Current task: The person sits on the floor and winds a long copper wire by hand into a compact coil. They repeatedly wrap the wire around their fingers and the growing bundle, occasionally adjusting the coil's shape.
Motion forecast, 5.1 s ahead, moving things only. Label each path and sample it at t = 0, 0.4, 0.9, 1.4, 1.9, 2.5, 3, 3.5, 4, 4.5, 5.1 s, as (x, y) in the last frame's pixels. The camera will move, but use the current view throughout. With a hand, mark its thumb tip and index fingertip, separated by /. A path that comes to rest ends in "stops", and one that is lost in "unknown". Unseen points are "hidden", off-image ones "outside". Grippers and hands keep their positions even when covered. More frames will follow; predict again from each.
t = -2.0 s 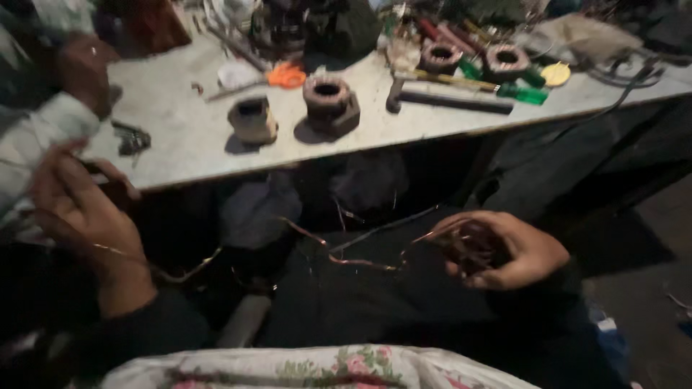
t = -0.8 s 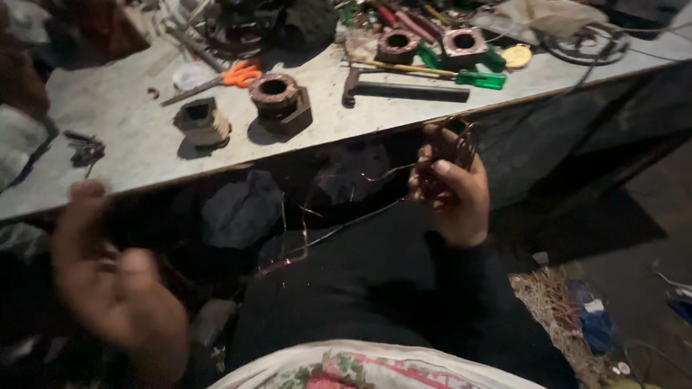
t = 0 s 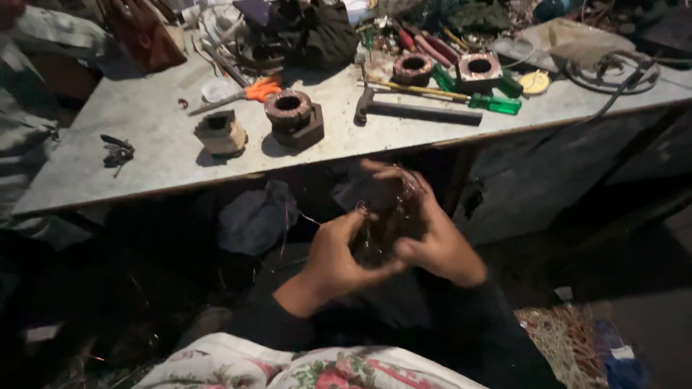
copper wire bundle: (387, 221) (399, 241) (379, 228) (353, 256) (389, 209) (464, 175) (446, 185) (425, 198) (360, 204) (356, 217) (393, 184)
left hand: (408, 277)/(389, 227) (403, 278)/(405, 249) (365, 267)/(361, 222) (349, 272)/(339, 232) (293, 228)/(284, 205) (385, 252)/(381, 207) (420, 270)/(407, 225) (378, 242)/(401, 254) (359, 241)/(361, 227) (356, 247)/(346, 213) (363, 273)/(360, 253)
right hand: (399, 244)/(378, 165) (420, 201)/(409, 198) (400, 251)/(388, 179) (364, 281)/(337, 197) (381, 218)/(380, 178) (432, 179)/(458, 142) (473, 169)/(457, 146) (436, 215)/(414, 170) (358, 238)/(345, 189) (365, 226)/(361, 168) (383, 201)/(389, 176)

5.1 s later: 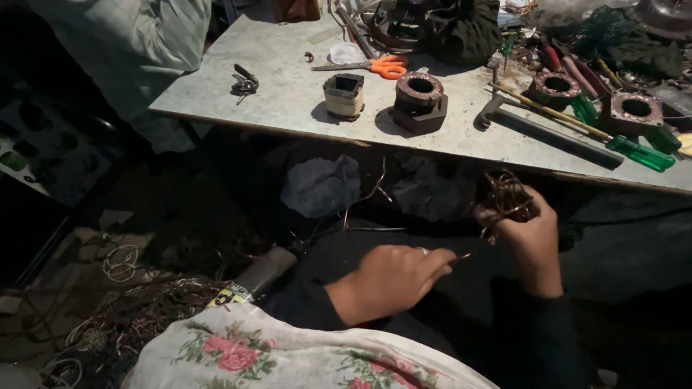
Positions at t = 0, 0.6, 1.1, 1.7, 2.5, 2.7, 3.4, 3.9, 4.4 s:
copper wire bundle: (506, 199) (518, 268) (416, 289) (416, 247) (479, 211) (490, 200) (470, 230) (431, 322) (409, 284)
left hand: (448, 276)/(448, 256) (433, 279)/(424, 265) (390, 264)/(379, 242) (409, 229)/(406, 229) (479, 312)/(463, 219) (441, 266)/(434, 187) (410, 273)/(403, 266) (402, 272)/(395, 265) (395, 252)/(384, 245)
right hand: (484, 213)/(497, 190) (511, 297)/(494, 261) (432, 311)/(442, 278) (407, 248)/(424, 240) (455, 205)/(483, 192) (477, 205)/(505, 184) (451, 262)/(451, 222) (441, 350)/(433, 297) (421, 295)/(434, 281)

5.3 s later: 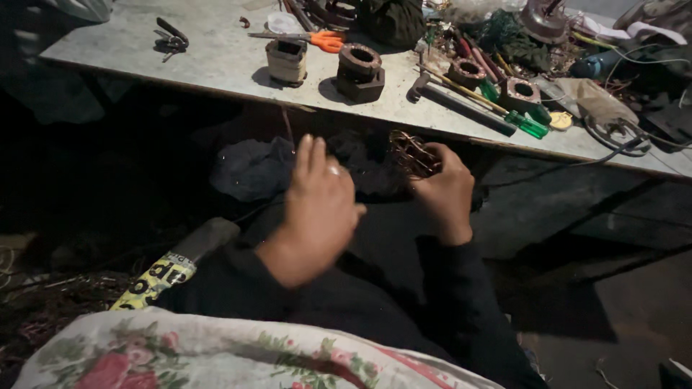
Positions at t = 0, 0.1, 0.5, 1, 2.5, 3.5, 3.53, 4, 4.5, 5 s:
copper wire bundle: (414, 157) (427, 154) (419, 148) (418, 181) (354, 255) (375, 168) (377, 166) (371, 194) (348, 241) (290, 282)
left hand: (357, 211)/(331, 170) (347, 192)/(337, 155) (365, 240)/(368, 214) (355, 214)/(360, 208) (354, 104)/(372, 115) (298, 175)/(307, 207) (296, 174)/(308, 206) (322, 173)/(327, 203) (355, 189)/(351, 208) (347, 209)/(332, 199)
right hand: (406, 162)/(425, 146) (415, 162)/(437, 144) (408, 160)/(425, 136) (407, 208)/(400, 183) (359, 279)/(354, 244) (375, 187)/(373, 173) (376, 186)/(373, 172) (358, 220)/(351, 190) (349, 276)/(332, 229) (302, 309)/(303, 258)

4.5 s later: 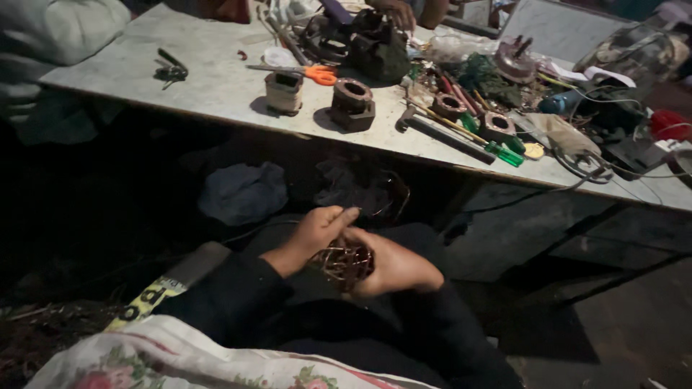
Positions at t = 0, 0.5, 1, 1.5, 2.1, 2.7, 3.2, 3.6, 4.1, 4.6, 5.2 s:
copper wire bundle: (346, 263) (291, 304) hidden hidden (332, 268) (324, 230) (295, 215) (303, 225) (305, 231) (313, 233) (301, 245)
left hand: (351, 213)/(346, 230) (344, 231)/(328, 223) (408, 239)/(414, 232) (355, 244)/(369, 189) (309, 279)/(334, 251) (333, 256)/(324, 192) (308, 246)/(302, 200) (294, 241)/(302, 229) (298, 243)/(294, 221) (310, 250)/(300, 210) (306, 265)/(312, 246)
right hand: (351, 296)/(332, 250) (307, 330)/(305, 280) (296, 307)/(277, 261) (307, 265)/(293, 232) (323, 295)/(300, 248) (327, 273)/(315, 211) (320, 252)/(311, 222) (318, 252)/(326, 206) (313, 257)/(315, 220) (309, 247)/(319, 219) (325, 259)/(329, 213)

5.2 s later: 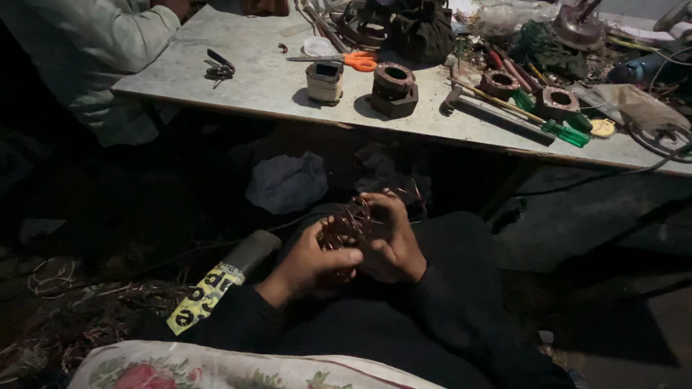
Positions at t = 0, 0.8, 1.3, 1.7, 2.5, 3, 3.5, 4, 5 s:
copper wire bundle: (346, 232) (342, 251) (355, 224) (330, 226) (321, 224) (332, 190) (358, 197) (382, 156) (418, 183)
left hand: (351, 253)/(356, 233) (331, 225)/(366, 234) (367, 245)/(339, 200) (315, 210)/(324, 208) (300, 200)/(343, 204) (344, 188)/(334, 181) (355, 164)/(382, 169) (360, 125)/(390, 132) (422, 201)/(409, 168)
right hand: (371, 246)/(373, 199) (373, 241)/(360, 203) (360, 242)/(367, 200) (352, 249)/(348, 203) (392, 206)/(381, 185) (408, 198)/(397, 170) (412, 192)/(404, 166) (402, 185)/(431, 150) (434, 216)/(437, 157)

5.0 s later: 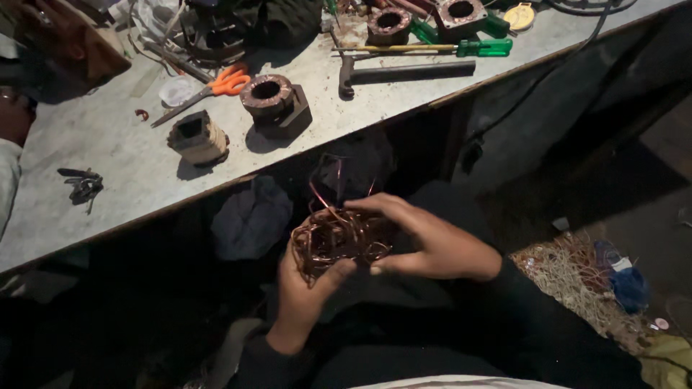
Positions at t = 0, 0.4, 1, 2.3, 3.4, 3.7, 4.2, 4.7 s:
copper wire bundle: (342, 242) (355, 286) (354, 274) (365, 267) (337, 272) (328, 339) (319, 320) (332, 295)
left hand: (354, 263)/(329, 217) (361, 335)/(299, 214) (321, 308)/(340, 235) (381, 304)/(357, 232) (307, 345)/(290, 326) (301, 332)/(294, 314) (294, 274)/(287, 274) (310, 250)/(326, 253)
right hand: (375, 280)/(348, 201) (375, 323)/(349, 251) (366, 325)/(370, 238) (384, 308)/(342, 226) (360, 292)/(321, 237) (364, 354)/(309, 314) (334, 354)/(310, 304) (331, 338)/(319, 295)

